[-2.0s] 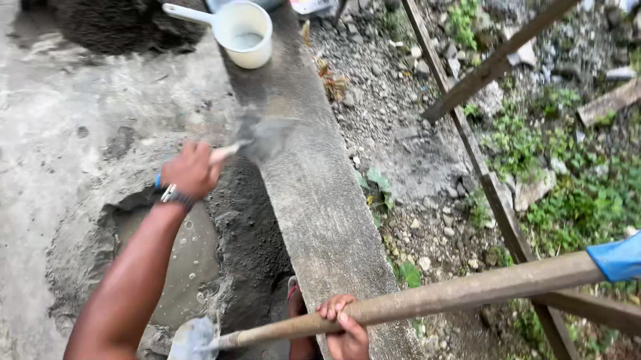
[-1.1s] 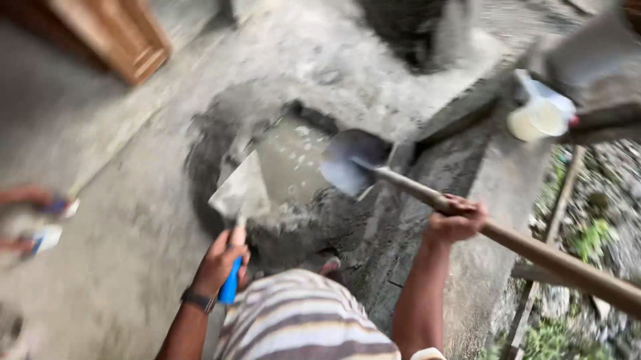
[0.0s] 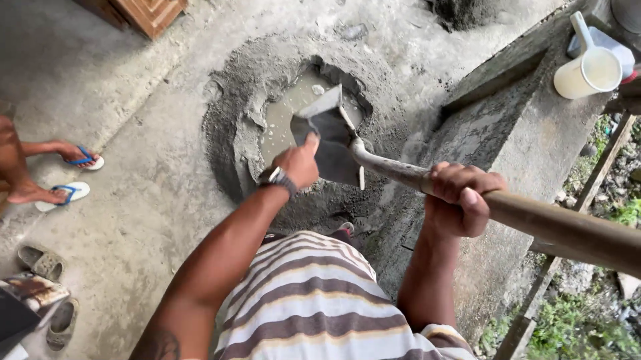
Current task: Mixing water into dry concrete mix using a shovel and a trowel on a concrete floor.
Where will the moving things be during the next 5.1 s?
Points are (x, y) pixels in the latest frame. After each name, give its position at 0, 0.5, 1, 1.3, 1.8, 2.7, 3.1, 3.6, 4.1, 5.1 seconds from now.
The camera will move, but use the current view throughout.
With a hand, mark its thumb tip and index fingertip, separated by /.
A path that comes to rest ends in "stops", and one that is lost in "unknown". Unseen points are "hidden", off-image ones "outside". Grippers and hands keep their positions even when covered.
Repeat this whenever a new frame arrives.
wooden-handled shovel: (441, 185) (430, 169) (415, 184) (382, 191) (406, 178) (414, 196) (420, 198) (419, 204) (419, 210) (415, 209)
blue-handled trowel: (314, 132) (309, 148) (262, 151) (294, 136) (285, 142) (293, 157) (307, 152) (314, 150) (293, 152) (314, 164)
left hand: (312, 162)/(314, 135) (304, 187)/(310, 157) (260, 185)/(262, 156) (303, 172)/(294, 146) (287, 172)/(282, 145) (295, 164)/(300, 178) (302, 161)/(310, 175) (311, 161)/(317, 177) (291, 158)/(297, 175) (309, 172)/(315, 191)
right hand: (467, 198)/(472, 197) (462, 168)/(470, 171) (445, 190)/(451, 193) (407, 202)/(415, 204) (441, 183)/(451, 182) (453, 190)/(460, 197) (460, 190)/(468, 198) (465, 198)/(469, 210) (459, 200)/(461, 213) (460, 203)/(459, 213)

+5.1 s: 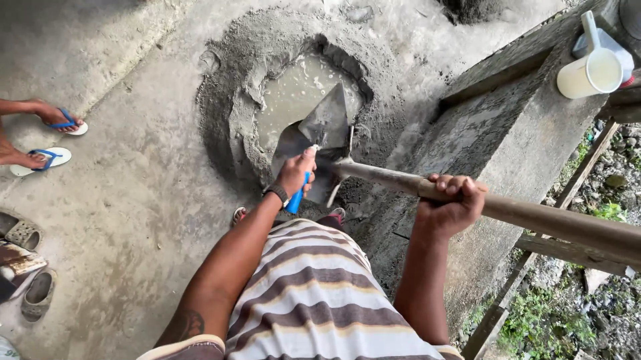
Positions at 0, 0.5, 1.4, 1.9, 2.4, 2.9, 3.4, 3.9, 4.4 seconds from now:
wooden-handled shovel: (423, 187) (420, 186) (422, 190) (426, 191) (419, 189) (414, 186) (411, 181) (415, 177) (423, 190)
blue-handled trowel: (317, 141) (296, 138) (315, 142) (306, 139) (301, 143) (317, 140) (315, 142) (321, 131) (319, 135)
left hand: (312, 149)/(316, 168) (290, 147)/(297, 166) (307, 152)/(313, 170) (298, 149)/(303, 166) (297, 156)/(303, 173) (312, 152)/(323, 171) (315, 149)/(331, 167) (319, 141)/(328, 161) (317, 146)/(322, 166)
right hand: (468, 182)/(466, 192) (468, 183)/(471, 194) (472, 192)/(469, 205) (482, 196)/(477, 207) (476, 198)/(469, 204) (470, 201)/(460, 203) (465, 193)/(454, 195) (481, 198)/(456, 196) (494, 210)/(466, 209)

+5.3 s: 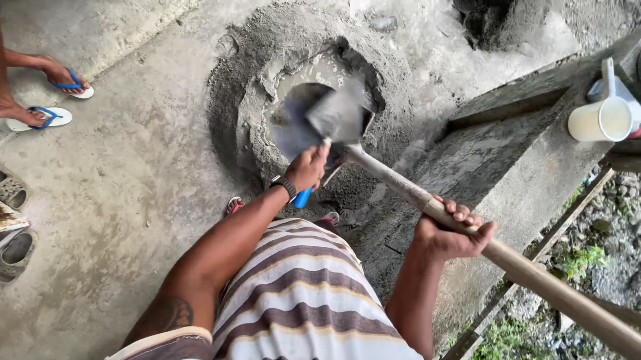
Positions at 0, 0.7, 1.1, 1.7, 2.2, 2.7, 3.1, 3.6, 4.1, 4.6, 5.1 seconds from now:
wooden-handled shovel: (428, 204) (434, 209) (435, 211) (435, 213) (428, 221) (423, 221) (418, 218) (412, 215) (413, 213) (428, 216) (444, 187)
blue-handled trowel: (329, 135) (333, 134) (331, 136) (312, 106) (322, 107) (305, 110) (321, 134) (310, 123) (317, 138) (307, 135) (294, 144)
left hand: (324, 144)/(325, 165) (325, 143)/(315, 158) (323, 135)/(315, 152) (310, 117)/(310, 136) (325, 124)/(320, 136) (311, 125)/(305, 138) (320, 138)/(309, 155) (313, 139)/(305, 149) (312, 152)/(313, 139) (300, 150)/(303, 168) (304, 175)/(292, 183)
right hand: (496, 225)/(471, 225) (502, 223)/(480, 226) (501, 220)/(481, 224) (500, 223)/(482, 227) (481, 229)/(468, 234) (463, 224)/(454, 229) (458, 223)/(449, 228) (458, 222)/(446, 225) (462, 220)/(446, 225) (479, 226)/(467, 230) (506, 202)/(487, 206)

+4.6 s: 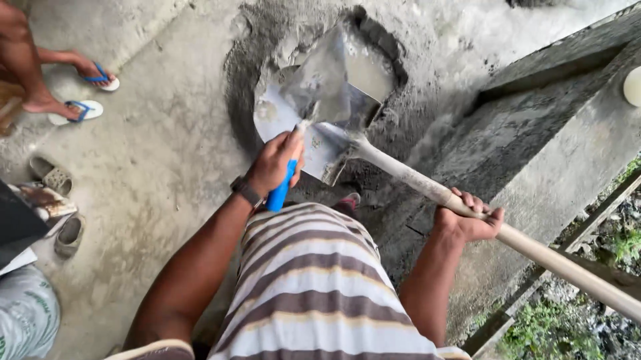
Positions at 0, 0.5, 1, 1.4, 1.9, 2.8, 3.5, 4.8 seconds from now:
wooden-handled shovel: (443, 197) (458, 167) (461, 154) (463, 152) (462, 152) (455, 162) (449, 165) (445, 171)
blue-handled trowel: (307, 116) (295, 126) (295, 126) (289, 158) (270, 161) (277, 155) (292, 169) (269, 127)
left hand: (300, 133)/(305, 152) (306, 159)/(295, 167) (297, 163)/(281, 163) (283, 191)/(271, 187) (262, 194)/(253, 195) (272, 184)/(262, 180) (280, 196)/(271, 191) (247, 125)/(250, 125)
right hand: (500, 208)/(485, 212) (528, 182)/(505, 187) (538, 170)/(511, 172) (541, 169)/(517, 173) (539, 171)/(514, 172) (524, 176)/(503, 179) (515, 173)/(496, 179) (524, 166)/(500, 175)

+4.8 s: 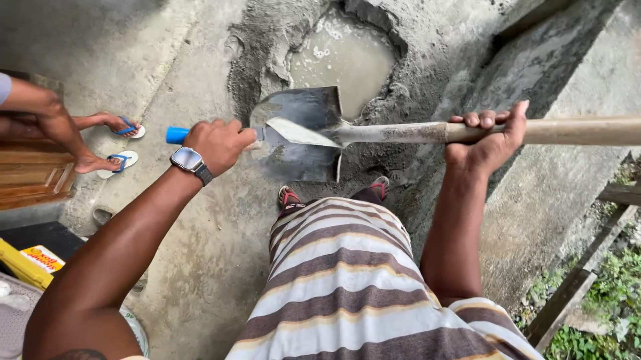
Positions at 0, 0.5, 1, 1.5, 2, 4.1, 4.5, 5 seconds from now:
wooden-handled shovel: (443, 132) (449, 130) (450, 133) (450, 133) (453, 134) hidden (453, 125) (457, 128)
blue-handled trowel: (262, 136) (267, 135) (266, 127) (270, 126) (248, 126) (249, 164) (261, 170) (269, 170)
left hand: (242, 140)/(244, 139) (254, 137)/(242, 137) (241, 130)/(244, 129) (248, 135)/(254, 132) (232, 148)/(235, 146) (261, 191)/(258, 173) (267, 196)/(269, 179) (270, 186)/(272, 177)
right hand: (527, 104)/(503, 121) (536, 105)/(513, 121) (536, 107)/(513, 123) (535, 105)/(512, 122) (538, 110)/(518, 128) unknown

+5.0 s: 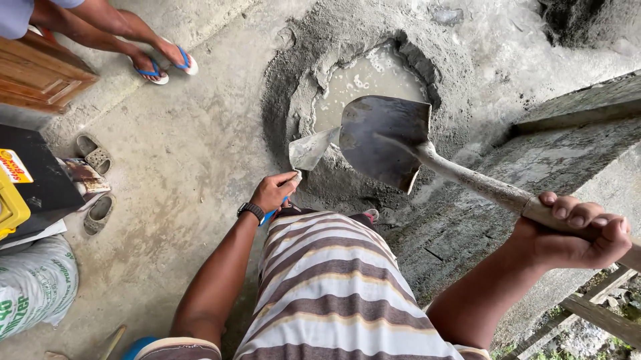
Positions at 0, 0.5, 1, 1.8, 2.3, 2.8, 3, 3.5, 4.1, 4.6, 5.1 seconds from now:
wooden-handled shovel: (506, 196) (504, 189) (509, 189) (523, 201) (529, 201) (521, 199) (522, 200) (523, 206) (533, 209) stops
blue-handled trowel: (299, 166) (288, 163) (278, 136) (273, 108) (280, 103) (293, 109) (294, 111) (287, 116) (278, 125) (277, 127) (282, 147)
left hand: (296, 181)/(299, 173) (286, 179)/(289, 171) (270, 159)/(276, 148) (255, 124)/(267, 115) (265, 122)/(276, 113) (277, 129)/(288, 121) (278, 132)/(289, 124) (271, 138)/(281, 130) (264, 142)/(276, 133) (261, 145)/(274, 134) (270, 161)/(278, 153)
right hand: (618, 226)/(592, 224) (618, 217)/(598, 220) (625, 211)/(610, 213) (639, 216)/(618, 216) outside/(622, 222) (638, 217)/(616, 220) (639, 218)/(616, 223) outside/(623, 228) outside/(634, 232) outside/(635, 231) outside/(634, 231)

